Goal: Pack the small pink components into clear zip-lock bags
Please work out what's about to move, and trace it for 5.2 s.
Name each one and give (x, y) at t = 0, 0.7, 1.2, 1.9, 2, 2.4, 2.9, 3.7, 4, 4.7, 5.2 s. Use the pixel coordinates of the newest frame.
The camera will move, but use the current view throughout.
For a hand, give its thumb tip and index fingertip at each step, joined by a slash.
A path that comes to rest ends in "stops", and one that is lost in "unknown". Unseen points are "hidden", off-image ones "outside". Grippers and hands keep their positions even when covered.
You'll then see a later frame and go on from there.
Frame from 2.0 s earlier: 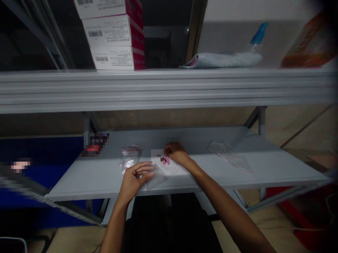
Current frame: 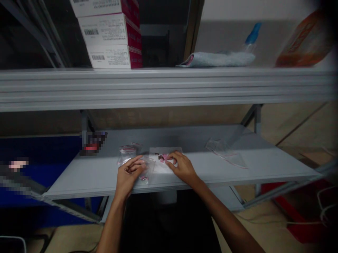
clear zip-lock bag: (146, 171) (153, 173) (152, 176) (155, 176) (155, 174) (154, 172) (154, 178) (157, 179) (156, 176) (157, 177) (159, 181)
left hand: (146, 166)/(143, 156) (151, 171)/(150, 162) (155, 173)/(156, 165) (154, 171)/(153, 163) (154, 171)/(153, 163) (152, 168)/(149, 159) (153, 169)/(153, 170) (155, 170)/(156, 171) (151, 166)/(151, 166) (152, 169)/(151, 169) (155, 172)/(154, 170)
right hand: (168, 161)/(167, 159) (169, 160)/(166, 162) (161, 169)/(158, 164) (169, 159)/(167, 160) (166, 160)/(165, 162) (160, 166)/(158, 169) (158, 171)/(156, 171) (159, 169)/(159, 173) (160, 165)/(162, 169) (162, 167)/(163, 170) (159, 169)/(158, 171)

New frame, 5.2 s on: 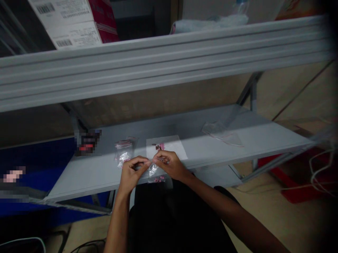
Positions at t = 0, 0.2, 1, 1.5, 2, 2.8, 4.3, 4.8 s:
clear zip-lock bag: (156, 171) (154, 170) (143, 163) (126, 148) (126, 156) (122, 157) stops
clear zip-lock bag: (229, 138) (229, 138) (229, 138) (229, 135) (231, 135) (142, 161) (151, 167) (153, 167)
left hand: (151, 163)/(150, 162) (151, 163)/(151, 161) (134, 154)/(133, 152) (137, 157)/(129, 146) (136, 157)/(133, 144) (145, 159)/(142, 151) (153, 164)/(150, 153) (155, 164)/(153, 154)
right hand: (154, 160)/(154, 162) (153, 160)/(154, 164) (159, 150)/(159, 157) (233, 142)/(235, 135) (240, 134)/(233, 133) (155, 140)/(149, 139) (164, 150)/(161, 150) (158, 153)/(154, 153)

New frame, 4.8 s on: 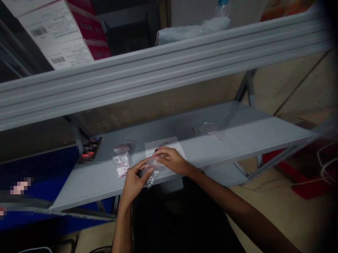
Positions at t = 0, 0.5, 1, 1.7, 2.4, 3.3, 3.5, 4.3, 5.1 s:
clear zip-lock bag: (152, 172) (146, 167) (148, 168) (153, 170) (149, 168) (150, 169) (150, 167) (152, 172) (156, 173)
left hand: (154, 169)/(152, 159) (149, 165)/(145, 155) (149, 165)/(146, 156) (152, 168)/(150, 158) (150, 164)/(147, 156) (151, 165)/(150, 157) (149, 164)/(148, 157) (153, 167)/(152, 159) (148, 164)/(149, 164)
right hand: (156, 157)/(153, 158) (161, 155)/(158, 155) (160, 153)/(155, 152) (160, 156)/(156, 154) (162, 151)/(158, 151) (158, 155)/(155, 153) (163, 150)/(158, 149) (157, 160)/(157, 159) (155, 165)/(153, 161)

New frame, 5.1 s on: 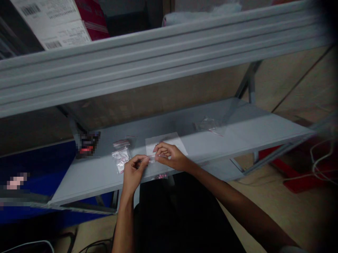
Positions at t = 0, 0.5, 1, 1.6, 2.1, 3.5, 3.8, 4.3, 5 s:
clear zip-lock bag: (157, 167) (156, 168) (153, 167) (153, 169) (154, 166) (120, 154) stops
clear zip-lock bag: hidden hidden hidden hidden hidden (153, 168) (143, 164) (143, 170) (150, 172)
left hand: (149, 159)/(149, 159) (149, 158)/(150, 160) (147, 158)/(146, 159) (151, 161)/(150, 161) (148, 160)/(148, 159) (150, 162)/(145, 158) (138, 158)/(136, 152) (145, 159)/(143, 149) (153, 163)/(151, 153)
right hand: (156, 160)/(154, 155) (154, 158)/(154, 160) (154, 157)/(155, 158) (154, 158)/(156, 161) (157, 155)/(159, 160) (158, 158)/(154, 157) (162, 151)/(157, 145) (163, 151)/(161, 149) (156, 158)/(153, 161)

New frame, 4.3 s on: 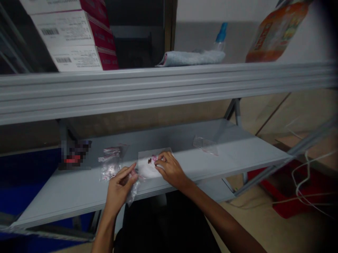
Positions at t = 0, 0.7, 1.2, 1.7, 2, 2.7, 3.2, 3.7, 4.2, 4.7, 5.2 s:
clear zip-lock bag: (133, 188) (140, 189) (138, 189) (141, 186) (141, 188) (139, 182) (140, 184) (142, 187) (145, 186) stops
left hand: (137, 175)/(136, 164) (145, 179)/(144, 168) (141, 176)/(139, 167) (142, 177)/(141, 171) (142, 178)/(142, 171) (136, 172)/(134, 166) (139, 173)/(135, 166) (143, 176)/(141, 168) stops
right hand: (156, 167)/(155, 165) (149, 174)/(145, 178) (157, 163)/(154, 163) (159, 161)/(158, 159) (162, 160)/(159, 159) (153, 165)/(149, 164) (155, 166)/(150, 163) (147, 173)/(146, 174) (159, 163)/(159, 162) (151, 170)/(147, 170) (158, 163)/(155, 162)

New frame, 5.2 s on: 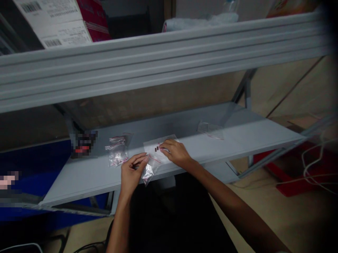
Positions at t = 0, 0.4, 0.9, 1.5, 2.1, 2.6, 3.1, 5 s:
clear zip-lock bag: (150, 170) (150, 170) (149, 166) (156, 166) (156, 168) (154, 167) (155, 162) (118, 152)
left hand: (149, 160)/(147, 155) (150, 161)/(148, 155) (143, 160)/(141, 152) (146, 161)/(145, 162) (147, 160)/(147, 162) (147, 160)/(147, 162) (146, 160)/(145, 160) (132, 166)/(147, 173)
right hand: (162, 149)/(159, 149) (157, 154)/(156, 150) (152, 157)/(151, 157) (154, 154)/(154, 147) (150, 158)/(151, 160) (152, 156)/(152, 159) (154, 152)/(156, 157) (155, 196)/(153, 200)

